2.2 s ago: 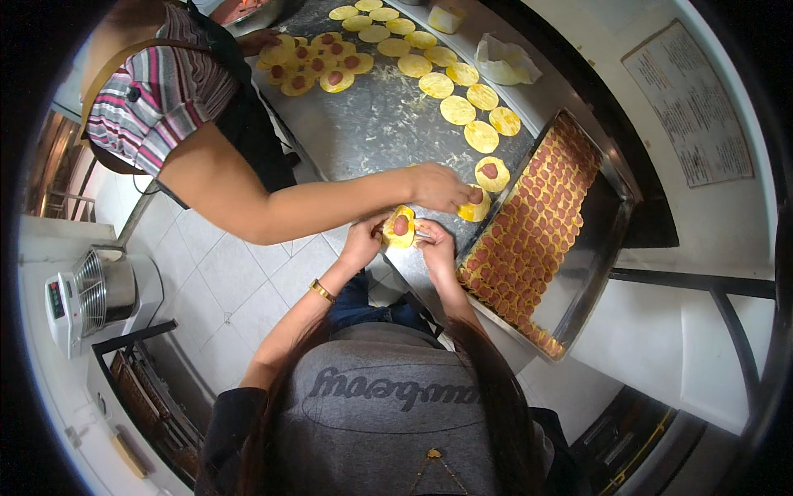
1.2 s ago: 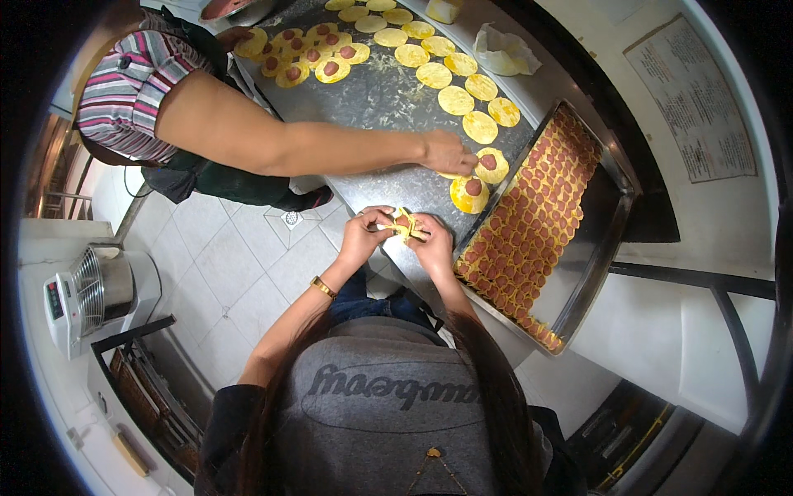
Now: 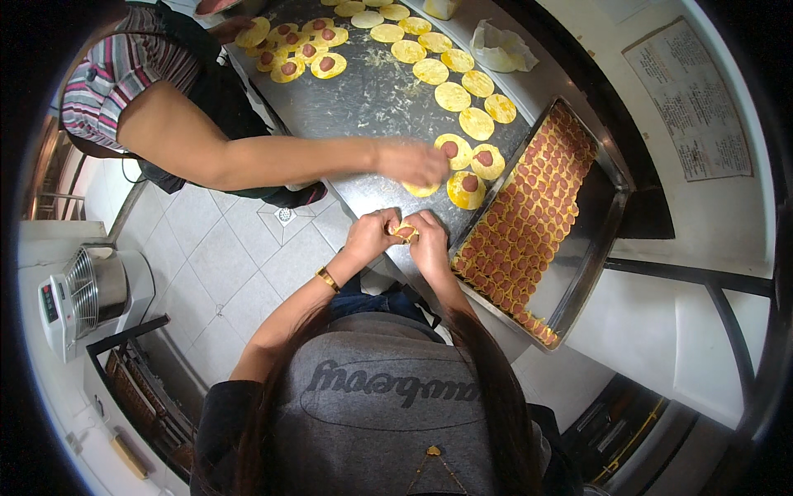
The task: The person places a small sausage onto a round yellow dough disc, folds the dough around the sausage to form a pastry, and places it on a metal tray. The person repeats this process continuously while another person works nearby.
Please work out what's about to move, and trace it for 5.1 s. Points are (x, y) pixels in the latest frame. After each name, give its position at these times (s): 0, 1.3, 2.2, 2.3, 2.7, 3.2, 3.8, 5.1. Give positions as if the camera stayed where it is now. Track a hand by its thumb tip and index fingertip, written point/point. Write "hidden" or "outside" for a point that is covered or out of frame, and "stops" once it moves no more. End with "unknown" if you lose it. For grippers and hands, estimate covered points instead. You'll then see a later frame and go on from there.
yellow dough disc with sausage: (404, 232) (404, 232) (572, 199) stops
yellow dough disc with sausage: hidden hidden (446, 215) (446, 215) (446, 215) (446, 215) (428, 214) (391, 232)
left hand: (404, 237)/(391, 226) (393, 236)/(391, 225) (335, 240)/(334, 235) (326, 244)/(326, 239) (356, 239)/(356, 231) (421, 218)/(415, 213) (407, 213)/(404, 212) (377, 233)/(378, 227)
right hand: (413, 231)/(408, 222) (407, 237)/(400, 221) (576, 196)/(578, 188) (574, 198)/(574, 188) (573, 201)/(571, 188) (578, 210)/(586, 195) (456, 233)/(451, 217) (400, 238)/(404, 221)

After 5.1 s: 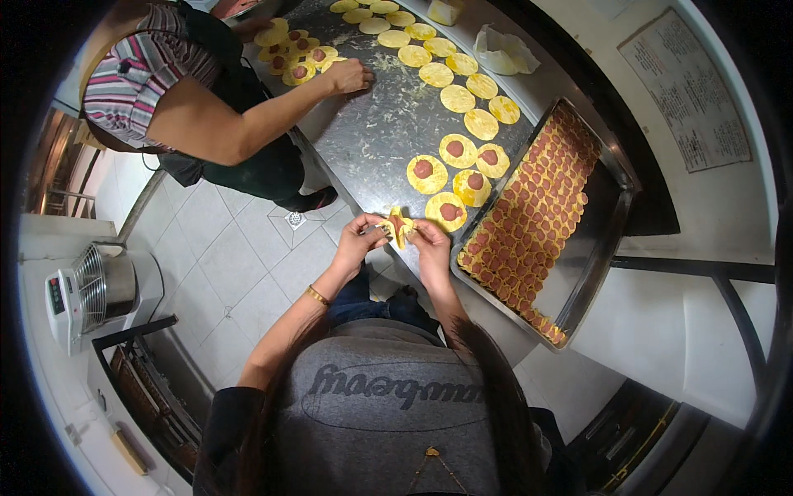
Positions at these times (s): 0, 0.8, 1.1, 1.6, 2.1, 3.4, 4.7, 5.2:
yellow dough disc with sausage: (398, 226) (400, 229) (406, 232) (409, 235) (406, 234) (408, 232) (579, 198) (585, 190)
left hand: (384, 229)/(385, 222) (393, 239)/(390, 233) (400, 241)/(397, 222) (402, 243)/(400, 229) (403, 244)/(398, 229) (403, 240)/(399, 227) (417, 215)/(410, 206) (421, 227)/(414, 223)
right hand: (407, 234)/(411, 218) (410, 240)/(413, 224) (415, 238)/(415, 224) (420, 241)/(416, 226) (416, 241)/(408, 223) (414, 240)/(409, 219) (569, 202)/(577, 192) (580, 190)/(582, 183)

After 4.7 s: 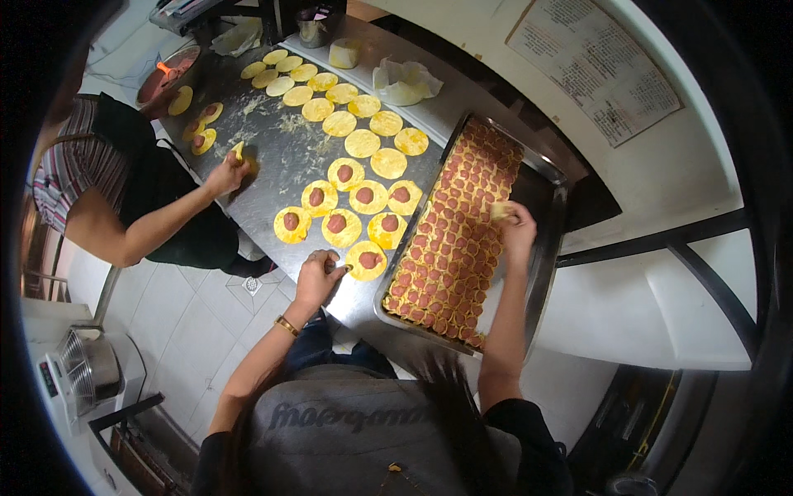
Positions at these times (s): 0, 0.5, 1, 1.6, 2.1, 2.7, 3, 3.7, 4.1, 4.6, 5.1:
yellow dough disc with sausage: (501, 213) (515, 200) stops
yellow dough disc with sausage: (365, 260) (365, 260) (358, 284) (354, 279) (331, 269) (331, 277) (327, 278) (330, 279) (333, 296) (339, 296) (341, 295)
left hand: (344, 270)/(336, 262) (349, 281)/(342, 278) (340, 294)/(337, 283) (336, 275)/(339, 275) (313, 264)/(321, 258) (324, 285)/(328, 268) (324, 278)/(323, 275) (329, 290)/(323, 283) (338, 303)/(330, 288) (343, 304)/(336, 293) (346, 301)/(336, 289)
right hand: (497, 218)/(503, 205) (513, 200)/(514, 192) (514, 202)/(511, 192) (528, 203)/(532, 195) (357, 267)/(354, 257) (354, 285)/(348, 270) (348, 284)/(350, 266) (342, 291)/(344, 268) (352, 295)/(342, 281) (355, 295)/(348, 286) (358, 291)/(351, 283)

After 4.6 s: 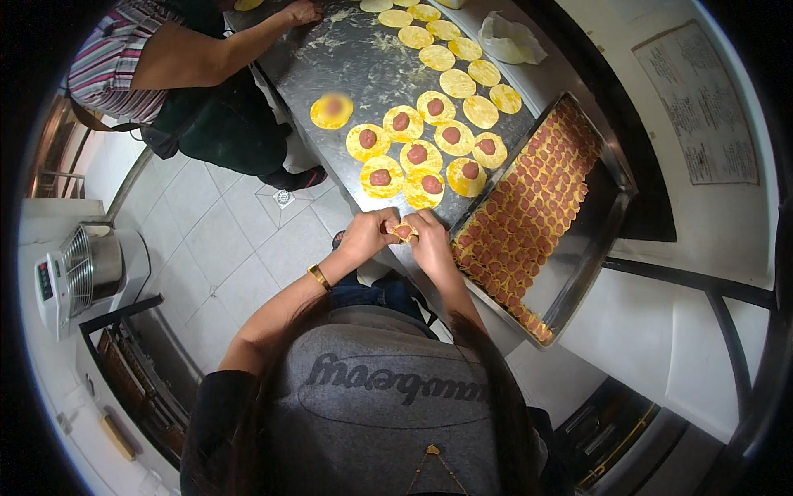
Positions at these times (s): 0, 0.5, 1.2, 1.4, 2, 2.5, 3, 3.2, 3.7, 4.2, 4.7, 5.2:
yellow dough disc with sausage: (403, 231) (405, 230) (402, 227) (402, 225) (484, 246) (529, 295) stops
yellow dough disc with sausage: (382, 177) (382, 177) (382, 177) (382, 177) (382, 177) (382, 177) (382, 177) (382, 177) (379, 178) (386, 184) (390, 211) (391, 203)
left hand: (398, 239)/(393, 226) (403, 237)/(396, 222) (398, 235)/(392, 222) (394, 235)/(391, 220) (348, 194)/(344, 182) (353, 187)/(349, 182) (355, 183)/(350, 179) (354, 183)/(349, 180) (353, 180)/(349, 170) (365, 177)/(375, 173) (371, 210)/(379, 199) (381, 212)/(378, 204)
right hand: (414, 233)/(409, 222) (418, 230)/(412, 220) (415, 231)/(408, 219) (413, 232)/(404, 216) (477, 251)/(484, 234) (528, 302)/(531, 286) (529, 305)/(526, 289) (528, 304)/(525, 287) (528, 305)/(526, 290) (457, 227)/(461, 212) (401, 221)/(403, 209) (399, 215)/(405, 199)

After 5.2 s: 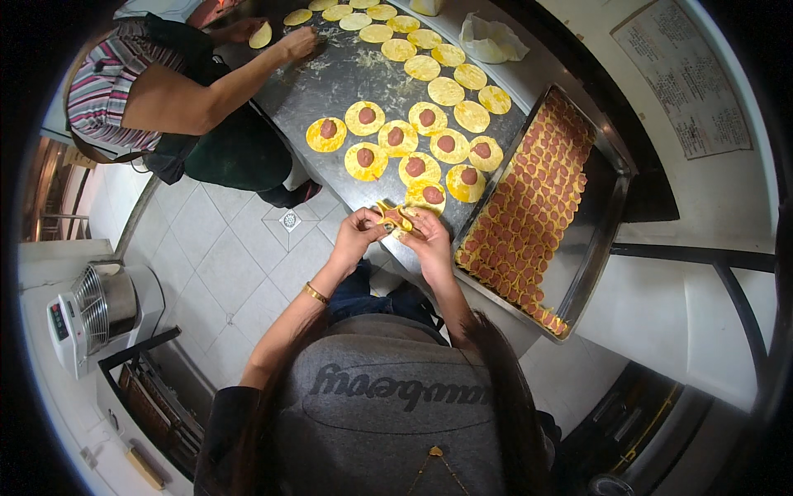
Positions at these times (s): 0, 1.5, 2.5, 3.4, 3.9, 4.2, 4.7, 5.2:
yellow dough disc with sausage: (394, 217) (407, 235) (409, 232) (551, 283) (542, 284) stops
yellow dough disc with sausage: (426, 197) (426, 197) (426, 197) (426, 197) (426, 197) (422, 199) (399, 205) (398, 206)
left hand: (385, 227)/(382, 219) (405, 245)/(400, 232) (405, 240)/(401, 228) (402, 209)/(394, 201) (402, 209)/(394, 206) (398, 207)/(393, 204) (380, 208)/(375, 192) (382, 207)/(382, 200)
right hand: (403, 228)/(407, 211) (417, 235)/(411, 227) (422, 241)/(415, 222) (546, 287)/(553, 273) (544, 291)/(541, 275) (546, 289)/(544, 272) (441, 216)/(439, 205) (411, 209)/(410, 202)

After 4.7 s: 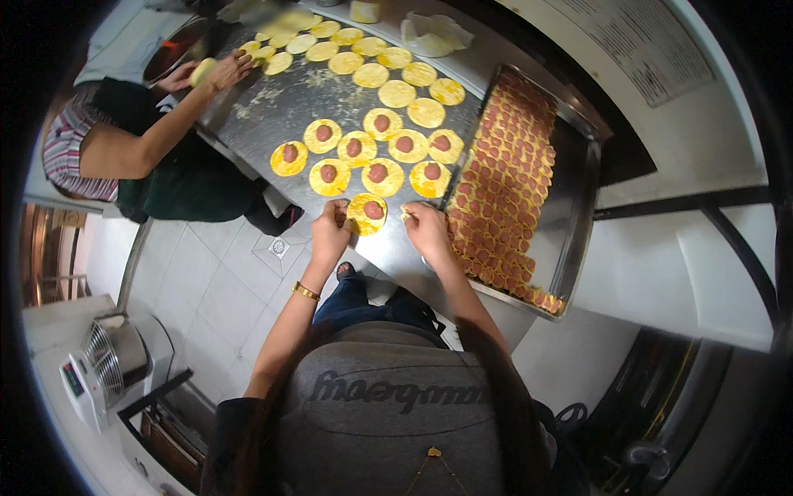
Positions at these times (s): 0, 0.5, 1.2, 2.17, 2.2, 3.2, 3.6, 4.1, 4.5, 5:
yellow dough disc with sausage: (368, 213) (368, 215) (365, 204) (380, 233) (380, 234) (387, 232) (389, 228) (388, 226) (405, 224) (532, 247)
left hand: (352, 220)/(344, 205) (354, 219)/(354, 212) (361, 209)/(356, 203) (379, 242)/(375, 224) (380, 244)/(376, 226) (389, 239)/(381, 226) (387, 237)/(378, 229) (385, 233)/(378, 222) (311, 198)/(301, 192) (310, 185)/(303, 187)
right hand: (411, 217)/(408, 206) (383, 215)/(381, 208) (379, 211)/(381, 194) (394, 234)/(386, 222) (395, 234)/(387, 223) (401, 233)/(391, 219) (400, 231)/(392, 216) (399, 227)/(389, 213) (412, 231)/(407, 217) (532, 253)/(535, 240)

